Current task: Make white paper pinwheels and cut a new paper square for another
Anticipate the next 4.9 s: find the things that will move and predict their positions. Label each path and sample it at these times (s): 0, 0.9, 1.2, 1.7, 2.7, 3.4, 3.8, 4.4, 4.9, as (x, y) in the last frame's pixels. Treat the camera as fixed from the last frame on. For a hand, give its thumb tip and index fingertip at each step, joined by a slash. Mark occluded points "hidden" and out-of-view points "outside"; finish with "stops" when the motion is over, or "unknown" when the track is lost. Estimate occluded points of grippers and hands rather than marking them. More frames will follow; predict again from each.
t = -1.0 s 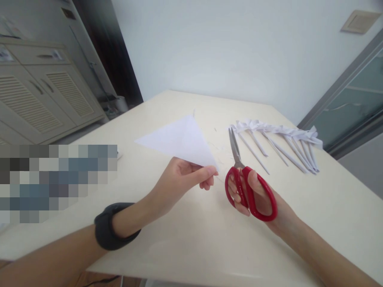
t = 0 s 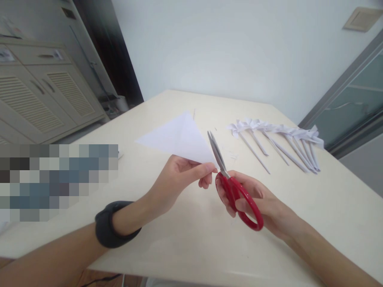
folded white paper square: (181, 138) (181, 139) (180, 138) (186, 144) (181, 146) (174, 143) (184, 147) (188, 147) (187, 146)
red-handled scissors: (230, 183) (241, 196) (252, 177) (248, 185) (245, 187) (242, 185) (257, 177) (259, 178) (241, 200)
left hand: (215, 166)/(211, 180) (214, 164)/(210, 179) (208, 162)/(206, 178) (212, 167)/(204, 182) (208, 167)/(203, 186) (205, 162)/(200, 182) (211, 167)/(206, 185) (216, 172)/(210, 188) (222, 181)/(216, 198)
right hand: (237, 204)/(227, 188) (232, 197)/(241, 216) (260, 165)/(240, 201) (254, 173)/(230, 204) (248, 176)/(220, 204) (249, 171)/(222, 209) (271, 157)/(247, 193) (280, 158)/(248, 199) (242, 200)/(225, 218)

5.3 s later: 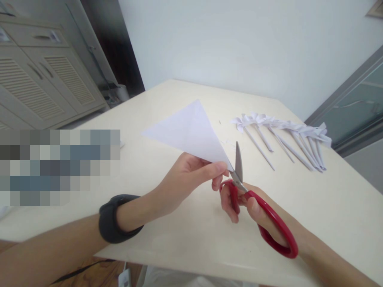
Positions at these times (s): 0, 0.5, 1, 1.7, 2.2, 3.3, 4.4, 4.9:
left hand: (226, 165)/(224, 180) (226, 165)/(214, 186) (226, 165)/(215, 185) (226, 167)/(216, 184) (226, 167)/(219, 185) (227, 167)/(221, 183) (228, 166)/(227, 181) (228, 170)/(218, 187)
right hand: (247, 197)/(235, 214) (240, 197)/(233, 212) (239, 191)/(234, 214) (240, 194)/(238, 211) (241, 195)/(230, 209) (249, 188)/(234, 212) (242, 195)/(224, 217) (240, 193)/(227, 214)

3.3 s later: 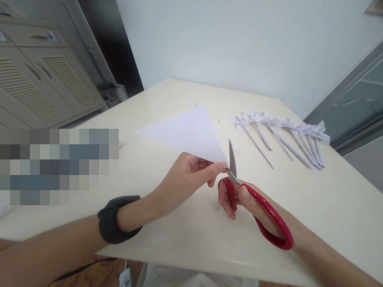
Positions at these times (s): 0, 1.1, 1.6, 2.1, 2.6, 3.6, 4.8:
folded white paper square: (189, 135) (189, 134) (192, 137) (192, 138) (191, 143) (194, 146) (195, 150)
left hand: (225, 165)/(219, 181) (226, 163)/(225, 179) (227, 167)/(216, 185) (226, 167)/(218, 183) (222, 163)/(214, 180) (223, 168)/(215, 184) (219, 162)/(206, 185)
right hand: (247, 185)/(233, 209) (240, 191)/(223, 214) (238, 190)/(226, 211) (238, 189)/(232, 217) (234, 189)/(234, 213) (231, 189)/(226, 207) (227, 188)/(229, 211)

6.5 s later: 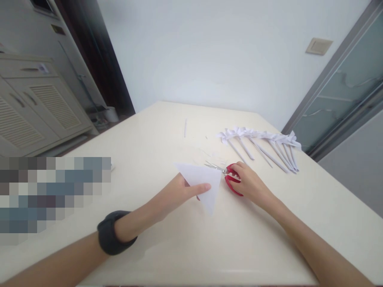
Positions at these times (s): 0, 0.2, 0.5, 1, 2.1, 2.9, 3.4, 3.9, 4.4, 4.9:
folded white paper square: (202, 181) (203, 182) (205, 186) (202, 179) (213, 186) (210, 185) (206, 186) (208, 183) (216, 191) (218, 191)
red-handled scissors: (229, 175) (226, 179) (226, 182) (222, 181) hidden hidden hidden (227, 175) stops
left hand: (212, 183)/(210, 181) (211, 184)/(211, 181) (208, 185)/(209, 173) (205, 186)/(206, 168) (209, 196)/(214, 164) (211, 177)/(214, 171) (199, 164)/(215, 168) (207, 186)/(215, 166) (212, 189)/(212, 186) (211, 204)/(214, 193)
right hand: (231, 179)/(229, 176) (228, 182)/(225, 175) (226, 184)/(221, 175) (224, 183)/(219, 176) (221, 184)/(215, 182) (220, 184)/(216, 178) (228, 188)/(207, 178) (216, 205)/(208, 175) (212, 191)/(212, 188) (216, 189)/(212, 189)

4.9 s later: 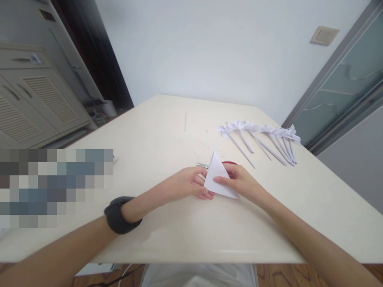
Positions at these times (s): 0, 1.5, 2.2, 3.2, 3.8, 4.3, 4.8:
folded white paper square: (218, 180) (222, 172) (223, 172) (225, 182) (224, 186) (223, 189) (222, 184)
left hand: (212, 192)/(215, 183) (210, 186)/(205, 185) (213, 181)/(206, 182) (211, 186)/(206, 190) (210, 188)/(205, 192) (210, 191)/(203, 194) (208, 187)/(202, 190)
right hand: (216, 179)/(212, 179) (221, 170)/(226, 173) (222, 170)/(229, 172) (219, 177)/(217, 174) (226, 167)/(229, 173) (228, 161)/(230, 172) (225, 166)/(228, 174)

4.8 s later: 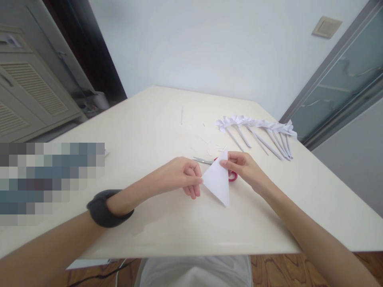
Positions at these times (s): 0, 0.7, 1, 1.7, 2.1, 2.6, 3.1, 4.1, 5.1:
folded white paper square: (219, 179) (217, 168) (216, 164) (212, 157) (216, 164) (215, 161) (213, 161) (210, 166) (207, 166)
left hand: (205, 181)/(199, 184) (204, 173)/(197, 176) (202, 168)/(197, 173) (201, 164)/(194, 168) (203, 164)/(200, 166) (204, 160)/(201, 160) (202, 161)/(208, 161) (209, 169)/(215, 165) (207, 162)/(210, 166)
right hand: (223, 160)/(226, 169) (219, 165)/(223, 174) (220, 164)/(228, 173) (219, 165)/(224, 172) (217, 167)/(214, 168) (219, 165)/(215, 166) (216, 168)/(215, 169) (216, 173)/(209, 171) (219, 167)/(218, 167)

